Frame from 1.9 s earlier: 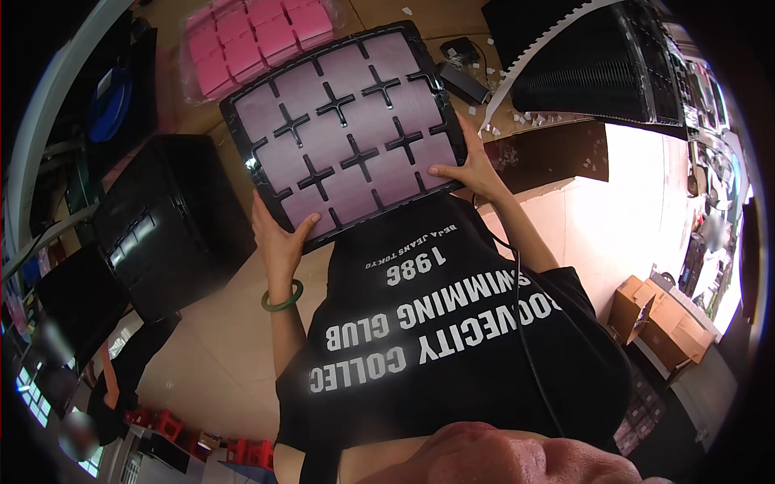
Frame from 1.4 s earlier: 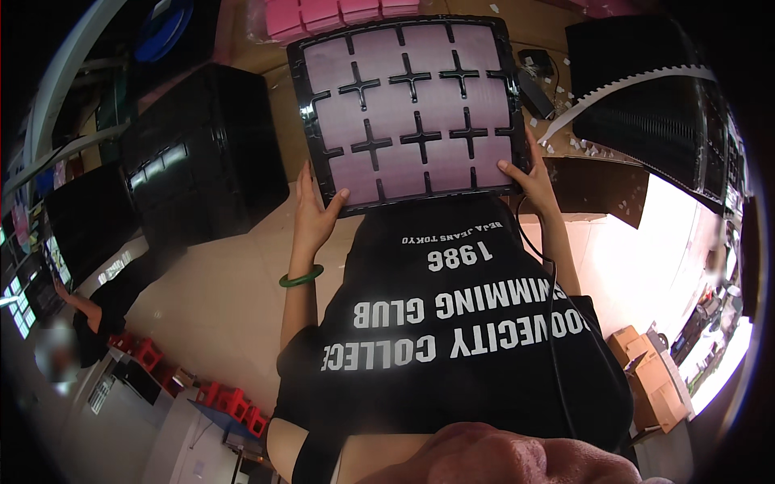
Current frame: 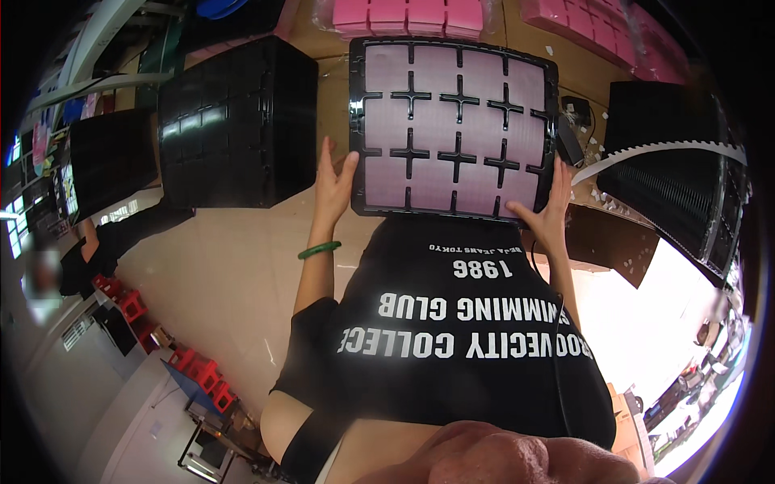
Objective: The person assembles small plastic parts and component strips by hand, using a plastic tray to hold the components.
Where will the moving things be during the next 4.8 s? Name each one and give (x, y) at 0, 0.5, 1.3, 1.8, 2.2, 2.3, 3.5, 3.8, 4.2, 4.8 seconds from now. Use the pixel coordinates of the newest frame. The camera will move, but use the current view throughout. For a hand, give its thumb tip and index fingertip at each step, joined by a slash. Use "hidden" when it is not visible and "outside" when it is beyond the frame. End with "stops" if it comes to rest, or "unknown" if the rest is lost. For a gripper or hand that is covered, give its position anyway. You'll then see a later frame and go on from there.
black plastic tray with pink foam liner: (457, 128) (446, 117) (212, 133) (218, 147) stops
white notched adhesive tab strip: (654, 149) (654, 149) (654, 149) (659, 124) (652, 158) (653, 168) (657, 274) (648, 271) (636, 285) (636, 316)
left hand: (355, 156)/(327, 139) (340, 169)/(347, 154) (278, 143)/(272, 132) (308, 144)/(288, 125) (560, 204)/(565, 195) (553, 209)/(555, 211) (525, 260)/(525, 269) (524, 259)/(524, 267) (520, 262)/(519, 270) (502, 255)/(501, 267)
right hand: (514, 199)/(557, 159) (545, 173)/(585, 149) (547, 186)/(569, 165) (606, 157)/(625, 151) (573, 199)/(564, 191) (571, 208)/(561, 197) (520, 183)/(520, 180) (520, 187)/(520, 184) (521, 190)/(519, 185) (588, 232)/(593, 227)

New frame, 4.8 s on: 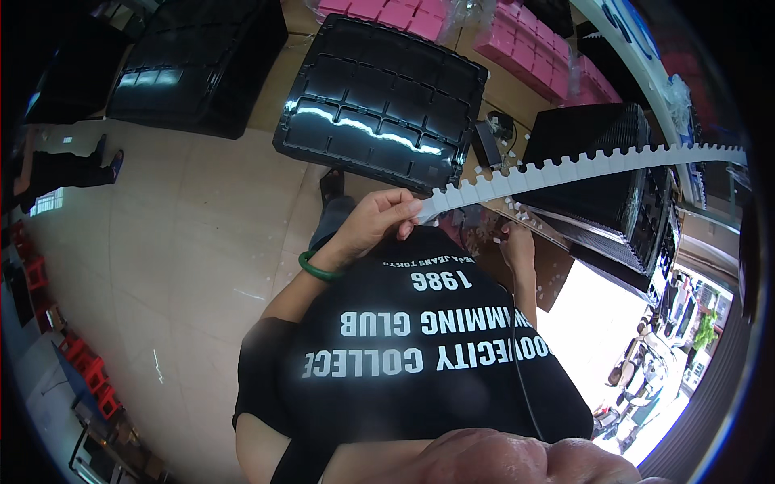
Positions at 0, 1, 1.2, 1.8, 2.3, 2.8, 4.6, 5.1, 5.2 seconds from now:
white notched adhesive tab strip: (579, 168) (507, 145) (507, 124) (507, 106) (523, 129) (524, 127) (560, 140) (582, 153) (583, 161)
small white adhesive tab: hidden (311, 134) (315, 134) (313, 136) (312, 137) (354, 146) hidden hidden hidden
small white adhesive tab: hidden hidden hidden hidden hidden hidden hidden (453, 146) (466, 106)
left hand: (415, 204)/(413, 220) (372, 195)/(371, 215) (373, 180)/(371, 200) (378, 173)/(376, 193) (389, 179)/(386, 199) (387, 178)/(382, 198) (391, 186)/(387, 204) (391, 198)/(389, 215) (394, 207)/(390, 224)
right hand: (503, 234)/(507, 230) (317, 129)/(318, 124) (318, 127)/(319, 123) (319, 130)/(320, 127) (321, 135)/(321, 132) (365, 142)/(366, 138) (488, 219)/(485, 207) (459, 148)/(456, 149) (477, 109)/(472, 108)

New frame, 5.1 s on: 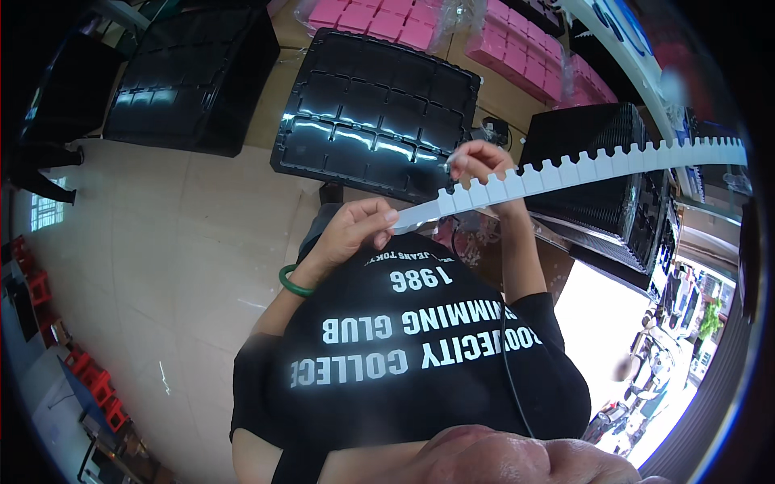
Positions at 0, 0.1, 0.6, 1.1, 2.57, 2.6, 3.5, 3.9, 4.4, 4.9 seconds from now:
white notched adhesive tab strip: (579, 172) (580, 181) (578, 158) (577, 143) (569, 134) (561, 126) (537, 79) (552, 104) (624, 142) (634, 123)
small white adhesive tab: (452, 159) (465, 116) (459, 85) (459, 88) hidden hidden hidden hidden hidden hidden
small white adhesive tab: hidden hidden hidden hidden (420, 125) (408, 110) (344, 57) (354, 54) hidden hidden
left hand: (391, 213)/(390, 230) (395, 222)/(391, 238) (393, 210)/(389, 227) (396, 200)/(387, 217) (377, 185)/(374, 202) (373, 184)/(371, 201) (383, 162)/(376, 180) (389, 173)/(387, 191) (524, 228)/(532, 183) (374, 22)/(365, 15)
right hand: (458, 160)/(455, 161) (475, 119)/(470, 118) (464, 85)/(466, 82) (465, 84)/(468, 82) (431, 121)/(424, 124) (419, 107)/(415, 109) (346, 55)/(350, 54) (362, 50)/(363, 51) (509, 229)/(511, 224) (470, 62)/(469, 57)

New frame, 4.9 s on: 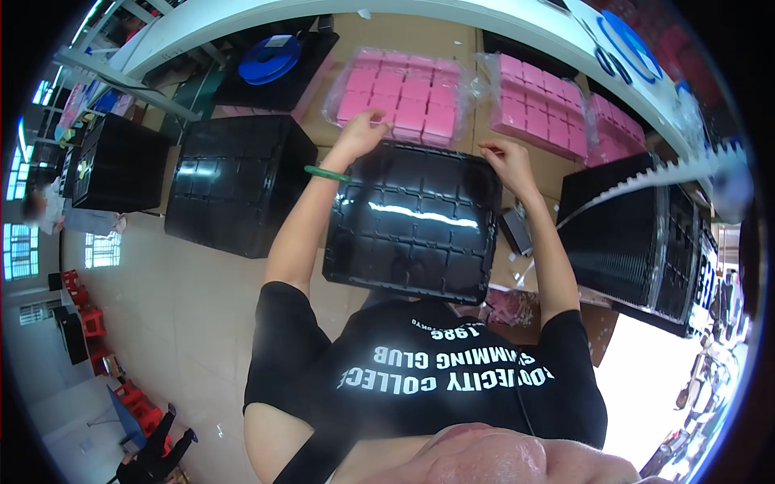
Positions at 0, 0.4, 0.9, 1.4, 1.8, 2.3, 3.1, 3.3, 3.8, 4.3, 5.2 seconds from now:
pink slotted foam sheet: (402, 94) (402, 94) (388, 100) (402, 95) (426, 181) (418, 216) stops
left hand: (389, 125)/(381, 115) (385, 125)/(379, 119) (406, 106)/(405, 98) (363, 113)/(374, 97) (355, 207)/(372, 193) (341, 251)/(359, 234) (341, 273)/(346, 239) (339, 209)/(323, 181) (373, 165)/(351, 154) (346, 213)/(313, 196) (351, 268)/(321, 239)
right hand: (485, 150)/(483, 143) (447, 144)/(450, 138) (443, 108)/(442, 101) (480, 129)/(477, 120) (493, 236)/(489, 227) (477, 279)/(474, 269) (472, 304)/(472, 281) (480, 235)/(492, 208) (475, 178)/(499, 170) (472, 232)/(503, 211) (457, 285)/(496, 243)

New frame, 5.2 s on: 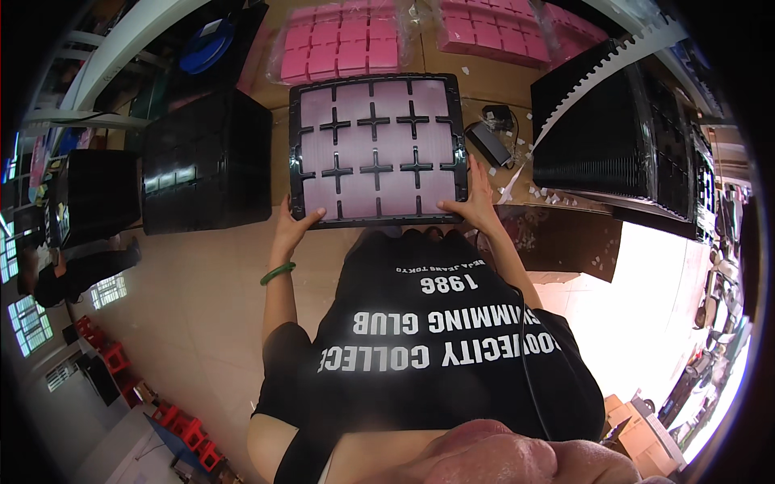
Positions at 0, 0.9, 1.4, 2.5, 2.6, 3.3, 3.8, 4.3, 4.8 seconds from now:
black plastic tray: (375, 148) (171, 193) (176, 169) (107, 169) (115, 167) (151, 158) (176, 172) stops
pink slotted foam sheet: (375, 145) (180, 183) hidden (112, 157) (121, 152) hidden hidden hidden hidden
white notched adhesive tab strip: (584, 85) (584, 85) (584, 85) (584, 85) (584, 85) (584, 85) (584, 85) (602, 52) (601, 133)
left hand: (325, 211)/(292, 192) (120, 263)/(108, 244) (228, 171)/(223, 169) (128, 291)/(119, 272) (133, 285)/(125, 268) (185, 178)/(183, 175) (227, 187)/(229, 185) (361, 152)/(347, 129) (475, 227)/(480, 238)
right hand: (440, 206)/(473, 156) (472, 185)/(504, 148) (473, 185)/(500, 149) (217, 275)/(167, 246) (215, 274)/(165, 241) (363, 185)/(348, 142) (501, 144)/(519, 116) (520, 134)/(519, 130) (492, 209)/(479, 192)

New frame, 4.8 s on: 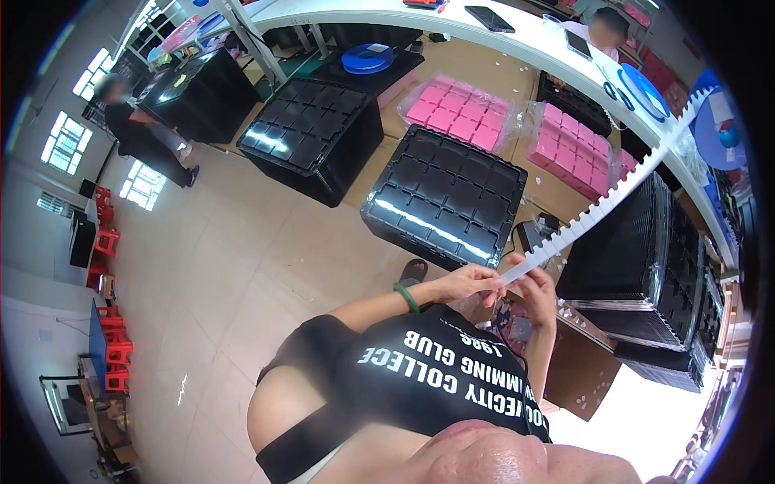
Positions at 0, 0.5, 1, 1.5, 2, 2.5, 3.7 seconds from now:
white notched adhesive tab strip: (612, 200) (618, 224) (600, 216) (593, 242) (584, 232) (578, 229) (577, 241)
small white adhesive tab: hidden hidden hidden (479, 252) (480, 253) (482, 253) (536, 309)
left hand: (500, 283)/(499, 297) (479, 300)/(470, 316) (470, 288)/(464, 302) (483, 315)/(470, 325) (478, 306)/(467, 318) (477, 305)/(467, 317) (472, 310)/(463, 323)
right hand: (518, 276)/(513, 260) (518, 289)/(509, 271) (518, 271)/(516, 267) (485, 250)/(488, 251) (487, 249)/(489, 250) (489, 248)/(494, 247) (538, 304)/(542, 301)

